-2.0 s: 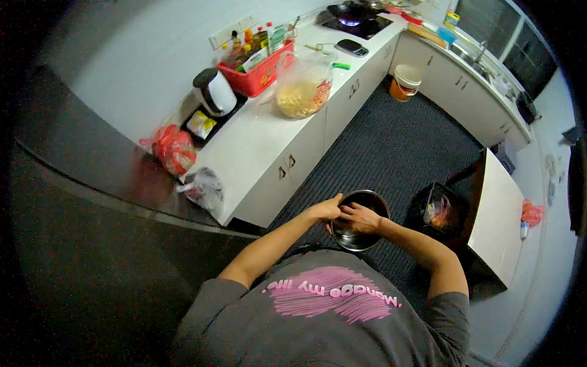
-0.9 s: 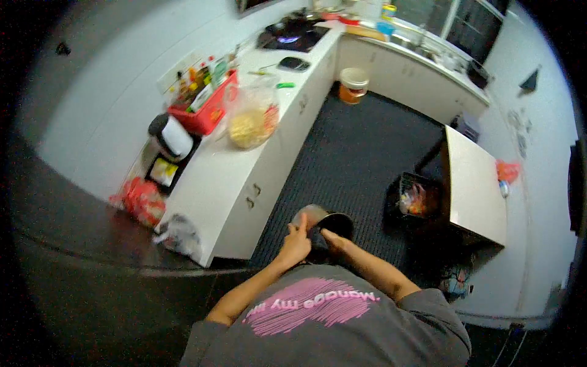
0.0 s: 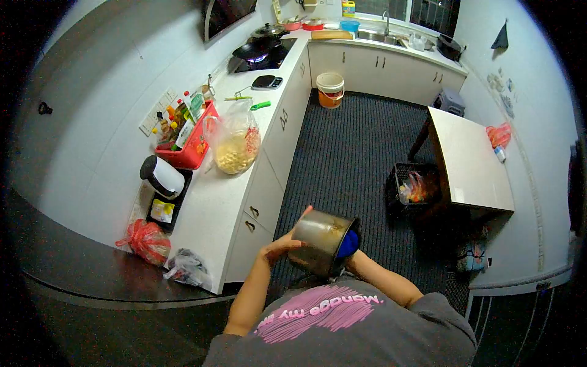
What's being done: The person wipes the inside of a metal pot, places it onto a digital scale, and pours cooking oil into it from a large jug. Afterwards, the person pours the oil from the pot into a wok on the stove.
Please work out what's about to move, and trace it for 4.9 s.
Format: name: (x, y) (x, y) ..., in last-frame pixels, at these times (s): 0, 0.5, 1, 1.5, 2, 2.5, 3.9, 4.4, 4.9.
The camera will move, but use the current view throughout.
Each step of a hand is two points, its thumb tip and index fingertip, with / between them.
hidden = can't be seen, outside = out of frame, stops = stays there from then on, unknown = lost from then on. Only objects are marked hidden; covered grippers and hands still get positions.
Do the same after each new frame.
stainless steel pot: (323, 242) (332, 248) (324, 254) (313, 262) (319, 264) (316, 257) (324, 231) (303, 220) (323, 201)
blue and dark grey cloth: (348, 244) (348, 244) (348, 245) (348, 245) (353, 239) (345, 242) (374, 202) (346, 210) (329, 160)
left hand: (299, 245)/(311, 214) (307, 247)/(319, 239) (299, 217)/(321, 227) (331, 231)/(331, 227) (330, 226)/(330, 228) (320, 218)/(324, 232) (316, 196)/(323, 205) (287, 200)/(289, 195) (305, 187)/(309, 174)
right hand: (320, 242)/(311, 239) (326, 257)/(318, 244) (316, 268)/(305, 256) (329, 238)/(322, 233) (333, 259)/(328, 255) (318, 256)/(315, 246) (376, 191)/(365, 195) (344, 200)/(340, 207) (325, 159)/(318, 159)

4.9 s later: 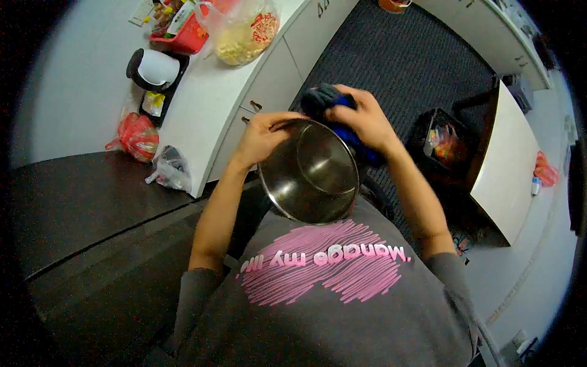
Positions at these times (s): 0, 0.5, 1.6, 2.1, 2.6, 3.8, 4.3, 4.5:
stainless steel pot: (309, 171) (346, 183) (315, 166) (292, 119) (276, 115) (149, 81) outside outside
blue and dark grey cloth: (338, 117) (333, 121) (384, 179) (375, 100) (289, 115) (208, 106) stops
left hand: (291, 140)/(304, 121) (330, 136)/(349, 135) (278, 131)/(317, 116) (252, 102)/(264, 110) (244, 111)/(248, 86) (113, 100)/(115, 100) outside outside
right hand: (332, 115)/(324, 105) (319, 124)/(311, 136) (350, 152)/(341, 151) (348, 64)/(332, 59) (264, 118)/(274, 94) (202, 90)/(206, 79) outside outside

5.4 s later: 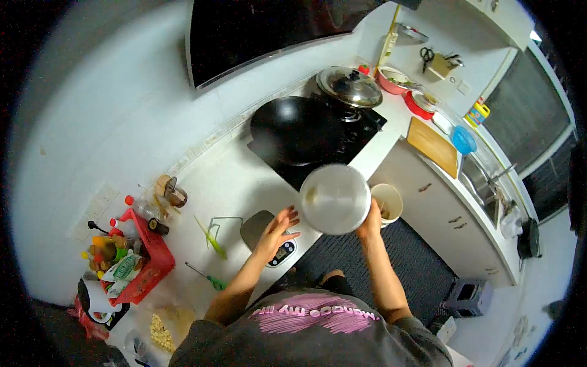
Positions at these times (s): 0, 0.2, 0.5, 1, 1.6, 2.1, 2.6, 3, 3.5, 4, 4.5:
stainless steel pot: (335, 199) (338, 141) (301, 120) (291, 119) (296, 123) stops
left hand: (285, 217)/(292, 209) (269, 220)/(274, 214) (262, 243)/(264, 239) (294, 265)/(291, 260) (301, 263)/(297, 260) (258, 297)/(252, 310) (245, 279)/(251, 278) stops
right hand: (368, 196)/(360, 192) (363, 143)/(353, 138) (327, 107)/(325, 115) (295, 103)/(297, 105) (312, 138)/(309, 133) (356, 186)/(355, 182) (349, 188)/(352, 190) (348, 185)/(365, 185) (348, 184)/(365, 186) (343, 185)/(349, 190) (343, 185)/(345, 187)

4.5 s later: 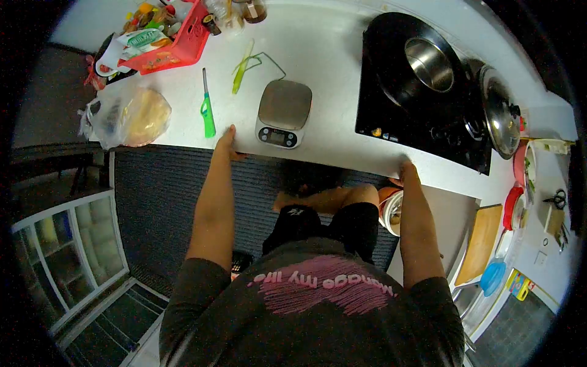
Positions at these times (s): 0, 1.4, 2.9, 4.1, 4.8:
left hand: (234, 124)/(237, 135) (250, 119)/(256, 126) (256, 123)/(251, 124) (251, 117)/(252, 123) (256, 127)/(259, 130)

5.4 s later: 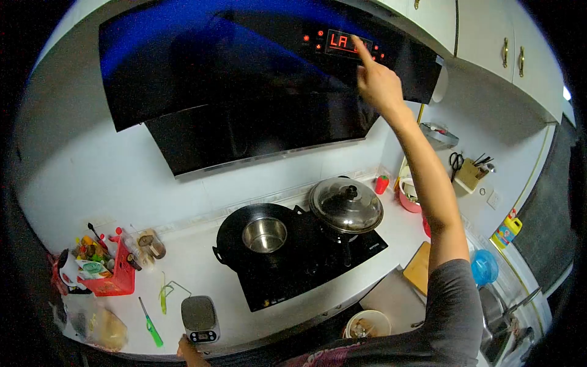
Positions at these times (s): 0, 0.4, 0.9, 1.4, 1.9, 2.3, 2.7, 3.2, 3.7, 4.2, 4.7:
left hand: (183, 334)/(189, 337) (180, 334)/(184, 335) (185, 333)/(187, 337) (183, 334)/(188, 337) (183, 333)/(185, 344) (186, 335)/(181, 358) stops
right hand: (364, 74)/(358, 40) (342, 74)/(325, 35) (354, 203)/(342, 186) (323, 317)/(321, 302) (320, 314)/(318, 299) (319, 315)/(318, 298) (320, 320)/(318, 298) (319, 322)/(317, 299) (320, 321)/(316, 298) (321, 321)/(315, 298) (315, 322)/(317, 301)

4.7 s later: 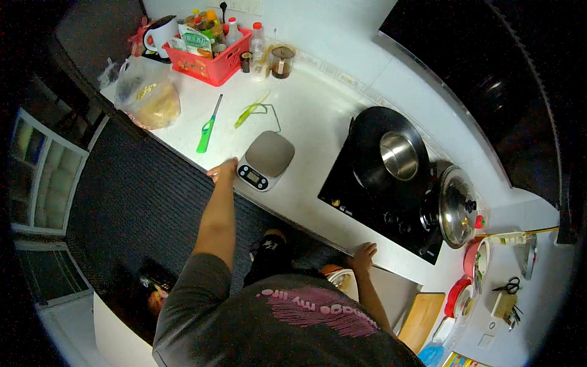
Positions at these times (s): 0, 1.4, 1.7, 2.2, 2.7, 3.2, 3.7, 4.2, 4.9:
left hand: (233, 161)/(209, 175) (237, 159)/(207, 177) (238, 161)/(208, 177) (243, 161)/(219, 165) (244, 159)/(218, 161) (235, 158)/(206, 175) (237, 159)/(206, 168) (238, 156)/(209, 171) (237, 158)/(207, 175)
right hand: (345, 256)/(366, 244) (348, 256)/(367, 243) (350, 258)/(366, 244) (354, 254)/(366, 244) (391, 223)/(405, 218) (392, 217)/(402, 221) (396, 218)/(408, 220) (397, 233)/(401, 228) (419, 166)/(427, 168)

